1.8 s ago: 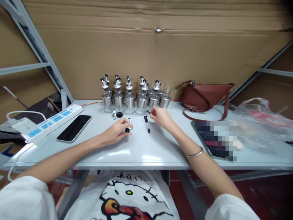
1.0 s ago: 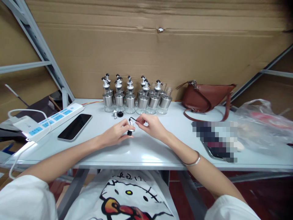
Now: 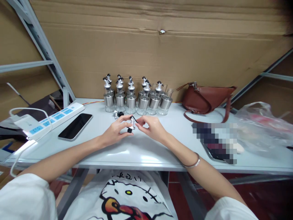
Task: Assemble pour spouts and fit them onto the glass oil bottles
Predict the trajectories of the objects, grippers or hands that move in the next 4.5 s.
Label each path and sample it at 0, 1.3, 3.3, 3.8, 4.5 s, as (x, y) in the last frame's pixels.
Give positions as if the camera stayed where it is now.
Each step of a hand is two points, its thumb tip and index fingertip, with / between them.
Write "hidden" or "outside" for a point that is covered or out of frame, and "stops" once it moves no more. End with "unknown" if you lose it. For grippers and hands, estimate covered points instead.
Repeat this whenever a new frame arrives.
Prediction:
glass oil bottle with steel sleeve: (166, 104) (166, 104) (133, 138) (134, 137) (136, 140)
silver pour spout: (131, 125) (131, 125) (142, 110) (139, 111) (139, 112)
left hand: (132, 133)/(133, 127) (130, 130)/(130, 126) (138, 155)/(138, 143) stops
right hand: (136, 124)/(137, 125) (129, 132)/(130, 123) (132, 127)/(137, 107) (134, 120)/(135, 110) (136, 122)/(136, 117)

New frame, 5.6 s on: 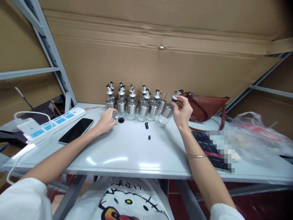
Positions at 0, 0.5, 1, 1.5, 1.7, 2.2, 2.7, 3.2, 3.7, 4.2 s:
silver pour spout: (175, 98) (169, 99) stops
silver pour spout: (116, 120) (116, 121) (133, 133) (132, 140) (131, 141) (136, 132) (133, 138) (133, 139) (134, 135) (135, 139)
small black spout cap: (149, 137) (149, 137) (149, 137) (149, 137) (149, 137) (149, 137) (149, 137) (149, 137) (143, 130) (140, 133)
left hand: (115, 120)/(117, 114) (117, 123)/(119, 120) (132, 129)/(130, 127) (135, 132)/(129, 142) (136, 132)/(129, 141) (136, 138)/(132, 127) (136, 144)/(136, 139) (136, 146)/(135, 140) (136, 143)/(134, 138) (135, 146)/(134, 141)
right hand: (173, 103)/(175, 98) (168, 106)/(169, 99) (139, 126)/(140, 122) (133, 134)/(133, 136) (133, 135)/(132, 135) (137, 131)/(137, 130) (147, 133)/(146, 135) (149, 136)/(148, 137) (141, 133)/(144, 130) (139, 137)/(143, 132)

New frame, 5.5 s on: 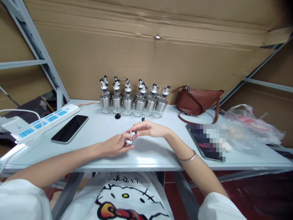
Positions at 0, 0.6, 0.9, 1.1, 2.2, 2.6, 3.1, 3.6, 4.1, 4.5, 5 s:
silver pour spout: (130, 138) (128, 138) (133, 128) (134, 126) (132, 123) (131, 125) (131, 123) (131, 124) (128, 125) (131, 128) (127, 127)
black round stopper: (118, 116) (118, 116) (118, 116) (117, 116) (127, 122) (126, 125) (127, 124) (128, 124) (124, 125) (127, 128) (123, 127)
small black spout cap: (136, 132) (135, 132) (139, 123) (139, 122) hidden hidden hidden hidden hidden hidden hidden
left hand: (132, 146)/(129, 142) (129, 143)/(129, 139) (119, 119)/(120, 112) (117, 118)/(119, 114) (128, 127)/(125, 120) (127, 120)/(125, 131) (128, 125)/(127, 125) (126, 123)/(125, 125) (125, 122)/(124, 127) (126, 129)/(128, 127) (125, 123)/(122, 129)
right hand: (136, 136)/(127, 133) (136, 133)/(127, 133) (140, 124)/(134, 125) (140, 122)/(136, 122) (135, 124)/(136, 122) (132, 127)/(131, 125) (132, 123)/(132, 124) (129, 125)/(131, 130) (129, 125)/(130, 128) (130, 126)/(134, 133) (128, 129)/(127, 129)

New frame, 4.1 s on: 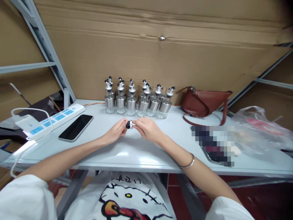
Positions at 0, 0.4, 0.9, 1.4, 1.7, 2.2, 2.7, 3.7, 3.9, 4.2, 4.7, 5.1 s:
silver pour spout: (132, 125) (135, 128) (130, 127) (130, 129) (131, 133) (128, 130) (127, 131) (128, 122) (129, 120) (130, 122) (129, 125) (130, 125)
black round stopper: (128, 125) (130, 128) (127, 127) (126, 129) (127, 133) (125, 129) (125, 131) (124, 123) (125, 123) stops
left hand: (129, 122)/(128, 127) (130, 129)/(132, 128) (129, 123)/(125, 129) (129, 126)/(126, 130) (129, 133)/(125, 133) (127, 128)/(124, 131) (128, 129)/(123, 131) (126, 118)/(126, 124) (127, 120)/(128, 124) (129, 122)/(130, 124) (129, 123)/(127, 128) (130, 122)/(127, 127)
right hand: (133, 125)/(133, 128) (133, 126)/(137, 133) (132, 129)/(131, 129) (131, 129)/(131, 133) (128, 131)/(133, 137) (128, 131)/(130, 135) (127, 131)/(130, 135) (135, 123)/(139, 121) (137, 119)/(137, 118) (135, 123)/(139, 122) (133, 131)/(132, 125) (132, 130)/(135, 127)

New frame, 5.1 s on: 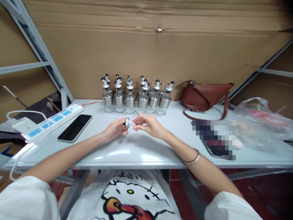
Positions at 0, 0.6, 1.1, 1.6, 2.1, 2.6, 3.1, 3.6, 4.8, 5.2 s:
silver pour spout: (129, 123) (132, 123) (131, 124) (132, 126) (132, 126) (132, 127) (131, 129) (132, 133) (130, 125) (130, 124)
black round stopper: (125, 123) (132, 122) (131, 122) (131, 124) (132, 125) (132, 126) (131, 129) (131, 133) (128, 128) (128, 127)
left hand: (129, 120)/(126, 125) (130, 121)/(124, 120) (131, 127)/(131, 120) (131, 128)/(130, 123) (132, 130)/(130, 124) (133, 132)/(128, 126) (130, 134)/(127, 128) (131, 138)/(127, 133) (129, 132)/(132, 128) (132, 130)/(131, 124)
right hand: (132, 128)/(135, 125) (134, 126)/(134, 119) (133, 124)/(130, 121) (133, 127)/(130, 124) (135, 128)/(132, 124) (135, 131)/(133, 126) (134, 134)/(132, 128) (134, 139)/(133, 134) (151, 115)/(148, 116) (149, 112)/(149, 113)

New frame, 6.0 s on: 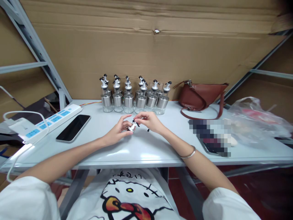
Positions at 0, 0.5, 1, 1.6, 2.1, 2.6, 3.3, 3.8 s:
silver pour spout: (132, 126) (132, 125) (132, 127) (131, 127) (132, 131) (140, 110) hidden hidden
black round stopper: (130, 130) (129, 128) (130, 130) (130, 131) (134, 122) (138, 113) hidden hidden
black spout lever: (137, 123) (135, 122) (136, 124) (134, 123) (133, 126) (144, 103) hidden hidden
left hand: (133, 132)/(132, 116) (131, 131)/(134, 118) (131, 132)/(134, 120) (132, 134)/(132, 121) (134, 138)/(127, 127) (132, 131)/(127, 118) (131, 128)/(130, 120) (131, 129)/(130, 122)
right hand: (134, 121)/(134, 121) (136, 124)/(132, 119) (139, 129)/(135, 121) (134, 130)/(134, 122) (135, 133)/(131, 126) (142, 106)/(141, 106) (167, 86)/(161, 85) (169, 87)/(168, 87)

